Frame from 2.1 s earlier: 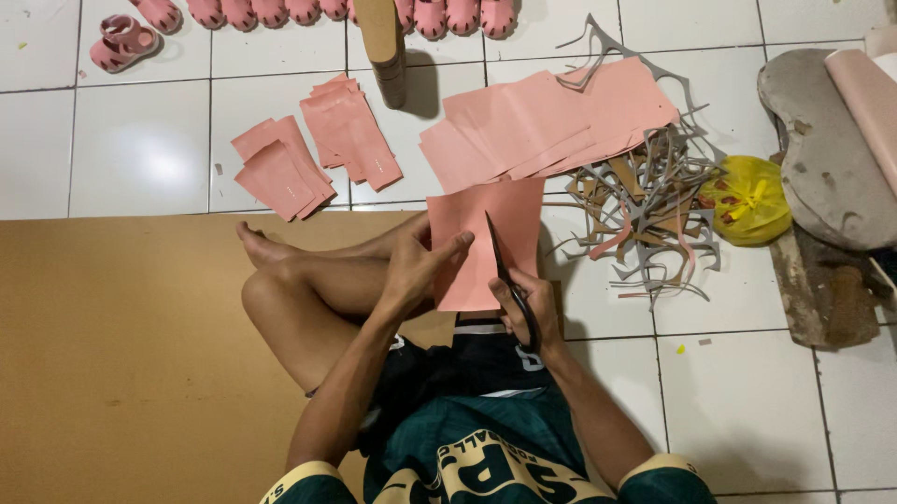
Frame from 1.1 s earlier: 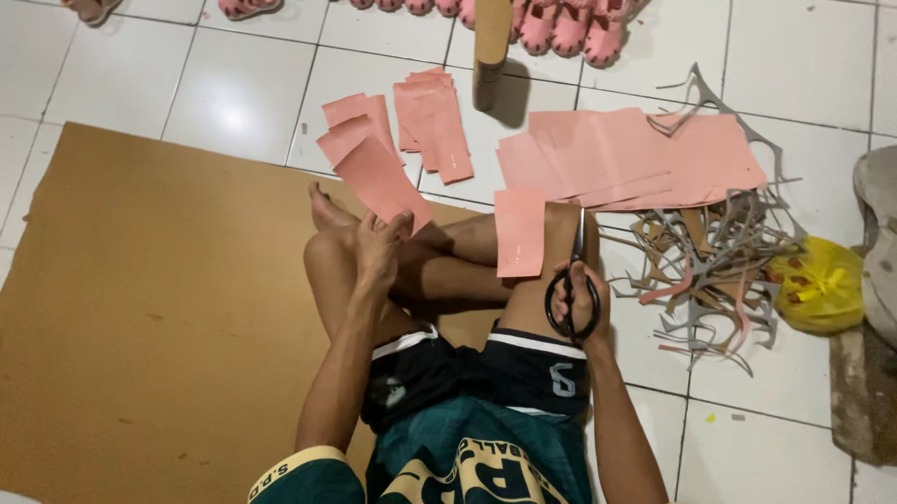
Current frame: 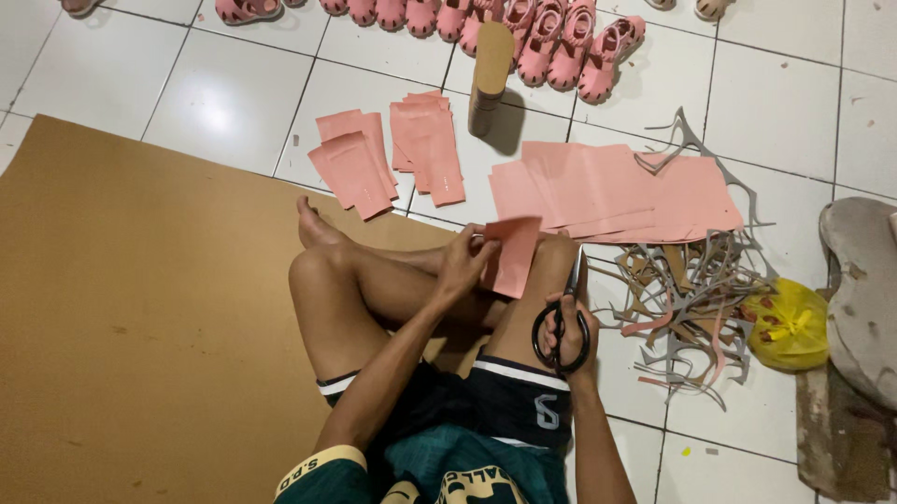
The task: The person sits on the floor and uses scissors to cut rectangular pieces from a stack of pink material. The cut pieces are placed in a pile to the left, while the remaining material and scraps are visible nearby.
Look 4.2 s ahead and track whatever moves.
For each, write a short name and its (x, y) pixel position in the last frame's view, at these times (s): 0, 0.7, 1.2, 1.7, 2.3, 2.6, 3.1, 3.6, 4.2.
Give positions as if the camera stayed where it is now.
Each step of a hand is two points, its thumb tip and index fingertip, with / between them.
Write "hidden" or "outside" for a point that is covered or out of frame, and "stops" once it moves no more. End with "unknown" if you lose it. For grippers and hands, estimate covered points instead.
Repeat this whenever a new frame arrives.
black scissors: (568, 311) (561, 301) (560, 299) (567, 291) (628, 270) (631, 216) (623, 216) (631, 218) (634, 219)
pink rectangular piece: (510, 255) (446, 156) stops
pink sheet: (589, 188) (589, 188) (589, 188) (589, 188) (593, 182) (587, 186) (557, 141) (561, 266) (529, 280)
pink sheet: (521, 192) (521, 192) (521, 192) (521, 192) (521, 192) (521, 192) (572, 198) (585, 174) (573, 181)
left hand: (498, 239)/(493, 231) (456, 223)/(450, 221) (492, 195)/(486, 183) (560, 168)/(556, 156) (561, 175)/(572, 139) (578, 218)/(585, 186) (569, 112)/(565, 100) (553, 214)/(543, 220) (489, 257)/(457, 221)
right hand: (570, 296)/(548, 303) (558, 288)/(543, 294) (551, 289)/(541, 294) (557, 280)/(547, 284) (631, 256)/(611, 258) (611, 215)/(637, 207) (606, 210)/(637, 203) (611, 220)/(629, 217) (615, 203)/(625, 206)

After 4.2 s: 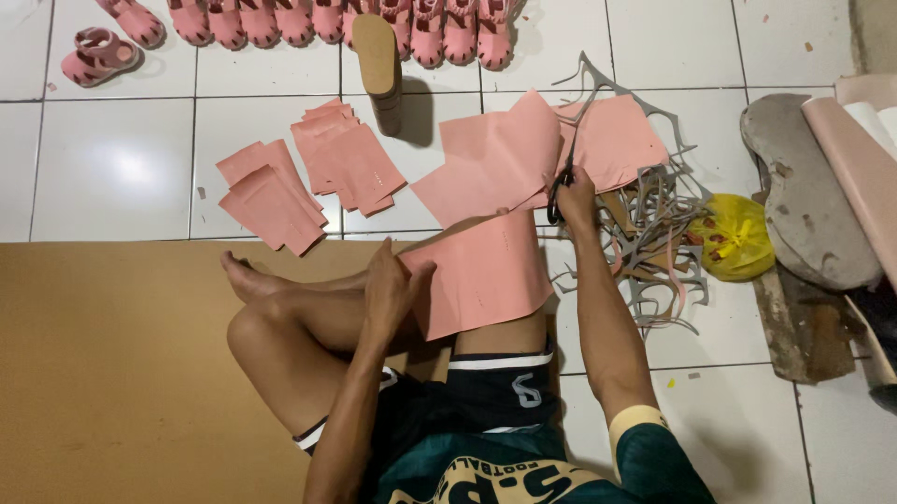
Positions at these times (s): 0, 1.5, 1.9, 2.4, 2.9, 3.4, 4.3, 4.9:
black scissors: (563, 182) (490, 388) (488, 377) (478, 354) (476, 348) (472, 337) (454, 320) (445, 315)
pink sheet: (476, 274) (465, 265) (468, 257) (462, 259) (465, 263) (466, 259) (459, 261) (455, 263)
left hand: (431, 264)/(388, 237) (446, 302)/(434, 272) (430, 287)/(425, 265) (425, 291)/(420, 267) (429, 297)/(422, 284) (423, 282)/(419, 268) (412, 288)/(405, 267) (411, 295)/(404, 277)
right hand: (541, 171)/(552, 171) (479, 385)/(472, 384) (479, 386)/(471, 378) (462, 353)/(456, 345) (459, 346)/(458, 356) (456, 342)/(452, 346) (440, 319)/(443, 335) (432, 313)/(428, 321)

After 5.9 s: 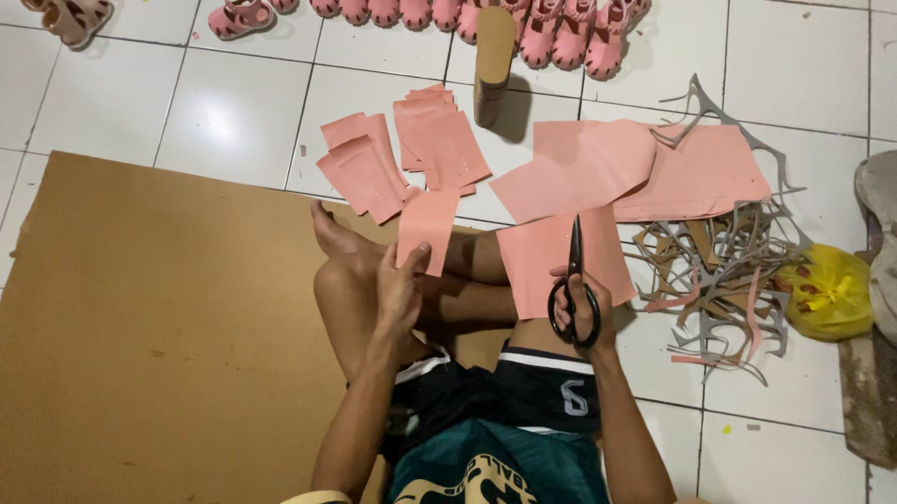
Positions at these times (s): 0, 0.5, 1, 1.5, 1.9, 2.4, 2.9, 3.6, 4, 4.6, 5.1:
black scissors: (575, 284) (583, 286) (590, 310) (558, 358) (556, 353) (553, 344) (546, 329) (540, 292) (596, 318) (611, 310) (566, 333)
pink sheet: (563, 262) (568, 260) (569, 261) (563, 264) (559, 261) (553, 265) (553, 270) (574, 269) (574, 269) (565, 272) (516, 206)
pink rectangular piece: (426, 231) (452, 147) stops
pink rectangular piece: hidden hidden hidden hidden hidden hidden hidden (503, 289) (374, 182) (387, 175) (387, 175)
left hand: (423, 248)/(418, 234) (515, 242)/(503, 229) (533, 284)/(532, 282) (525, 282)/(523, 279) (527, 282)/(521, 283) (523, 282)/(521, 280) (523, 289)/(519, 281) (508, 298)/(504, 293) (392, 198)/(367, 182) (541, 290)/(535, 277) (493, 235)/(490, 239)
right hand: (575, 273)/(552, 275) (591, 277)/(560, 274) (589, 304)/(568, 299) (549, 353)/(535, 357) (544, 352)/(535, 361) (542, 341)/(534, 351) (535, 322)/(526, 340) (536, 290)/(530, 313) (608, 304)/(570, 297) (630, 293)/(595, 281) (563, 332)/(543, 331)

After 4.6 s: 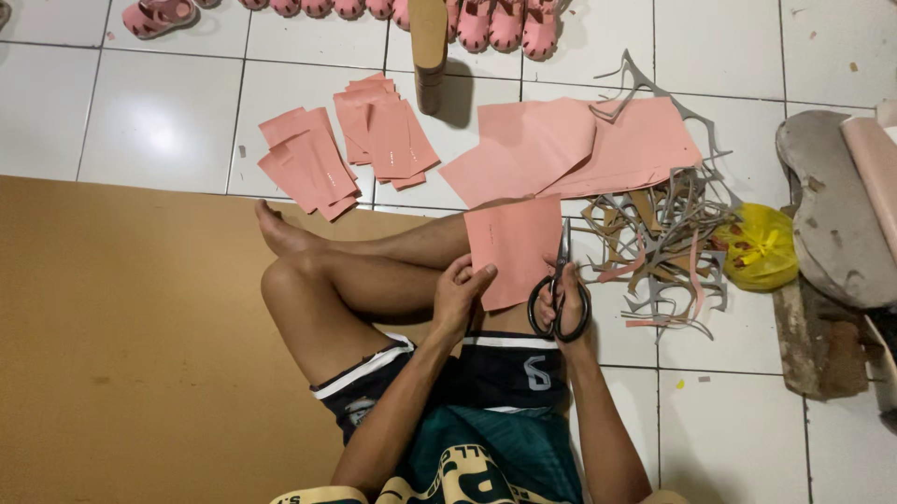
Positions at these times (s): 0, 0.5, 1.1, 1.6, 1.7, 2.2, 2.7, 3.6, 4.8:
black scissors: (561, 283) (519, 309) (483, 282) (489, 282) (489, 282) (490, 281) (490, 283) (499, 288) (530, 268)
pink sheet: (516, 251) (459, 189) (437, 179) (452, 196) (451, 197) (463, 216) (441, 237) (456, 275) (366, 131)
left hand: (493, 270)/(488, 258) (439, 220)/(436, 224) (418, 215)/(413, 217) (432, 232)/(425, 234) (433, 232)/(427, 232) (444, 239)/(438, 227) (445, 225)/(440, 216) (465, 259)/(462, 246) (381, 162)/(356, 171)
right hand: (575, 264)/(545, 257) (515, 308)/(498, 310) (468, 288)/(460, 277) (475, 289)/(471, 288) (473, 288)/(473, 294) (475, 286)/(480, 294) (474, 289)/(479, 298) (487, 289)/(488, 305) (526, 258)/(513, 267)

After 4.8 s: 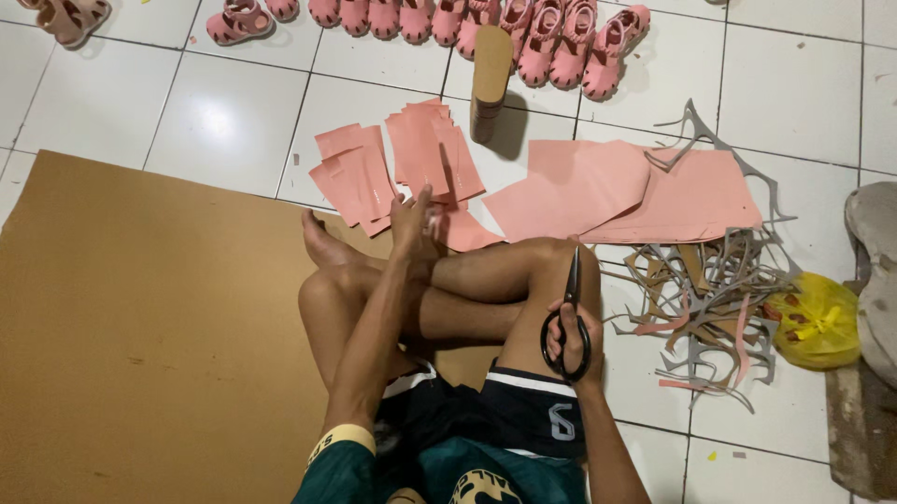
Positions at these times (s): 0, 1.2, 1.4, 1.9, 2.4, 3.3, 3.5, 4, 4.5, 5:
black scissors: (569, 316) (559, 311) (558, 314) (565, 313) (606, 324) (714, 334) (716, 322) (552, 399) (542, 364) (542, 346)
pink rectangular piece: (468, 231) (360, 181) stops
pink sheet: (575, 189) (575, 189) (575, 189) (591, 184) (601, 214) (606, 312) (604, 298) (547, 276) stops
left hand: (429, 188)/(403, 192) (341, 173)/(314, 158) (420, 187)/(412, 170) (511, 196)/(502, 190) (605, 304)/(594, 287) (523, 313)/(499, 287) (524, 309)/(523, 301) (503, 284)/(501, 266) (497, 294)/(495, 276) (505, 296)/(500, 284)
right hand: (567, 305)/(551, 311) (545, 302)/(538, 310) (543, 303)/(537, 312) (552, 303)/(546, 310) (600, 310)/(610, 305) (674, 316)/(696, 317) (680, 305)/(702, 307) (552, 396)/(534, 394) (533, 360)/(518, 357) (529, 344)/(519, 357)

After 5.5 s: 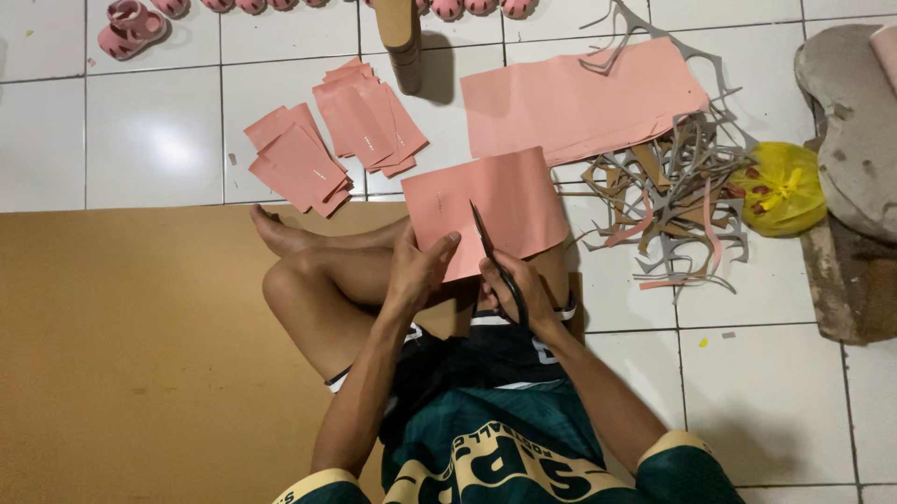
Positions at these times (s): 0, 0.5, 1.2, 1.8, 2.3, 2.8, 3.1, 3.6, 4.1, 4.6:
black scissors: (496, 265) (490, 255) (504, 230) (541, 232) (548, 233) (543, 280) (515, 334) (511, 310) (510, 303) (505, 290)
pink sheet: (485, 210) (489, 215) (509, 208) (509, 208) (508, 212) (494, 215) (491, 216) (490, 223) (491, 229) (494, 231)
pink rectangular piece: hidden hidden (409, 244) (354, 141) stops
left hand: (457, 234)/(449, 226) (456, 241)/(449, 231) (389, 230)/(394, 240) (365, 159)/(358, 157) (493, 213)/(477, 202) (463, 240)/(462, 242) (461, 246)/(459, 233) (467, 253)/(462, 243) (472, 262)/(467, 254) (468, 249)/(462, 244)
right hand: (480, 261)/(484, 281) (475, 253)/(479, 273) (499, 224)/(487, 240) (540, 217)/(522, 227) (550, 221)/(527, 229) (531, 281)/(524, 284) (508, 332)/(501, 342) (499, 308)/(492, 312) (495, 305)/(497, 318) (491, 288)/(487, 299)

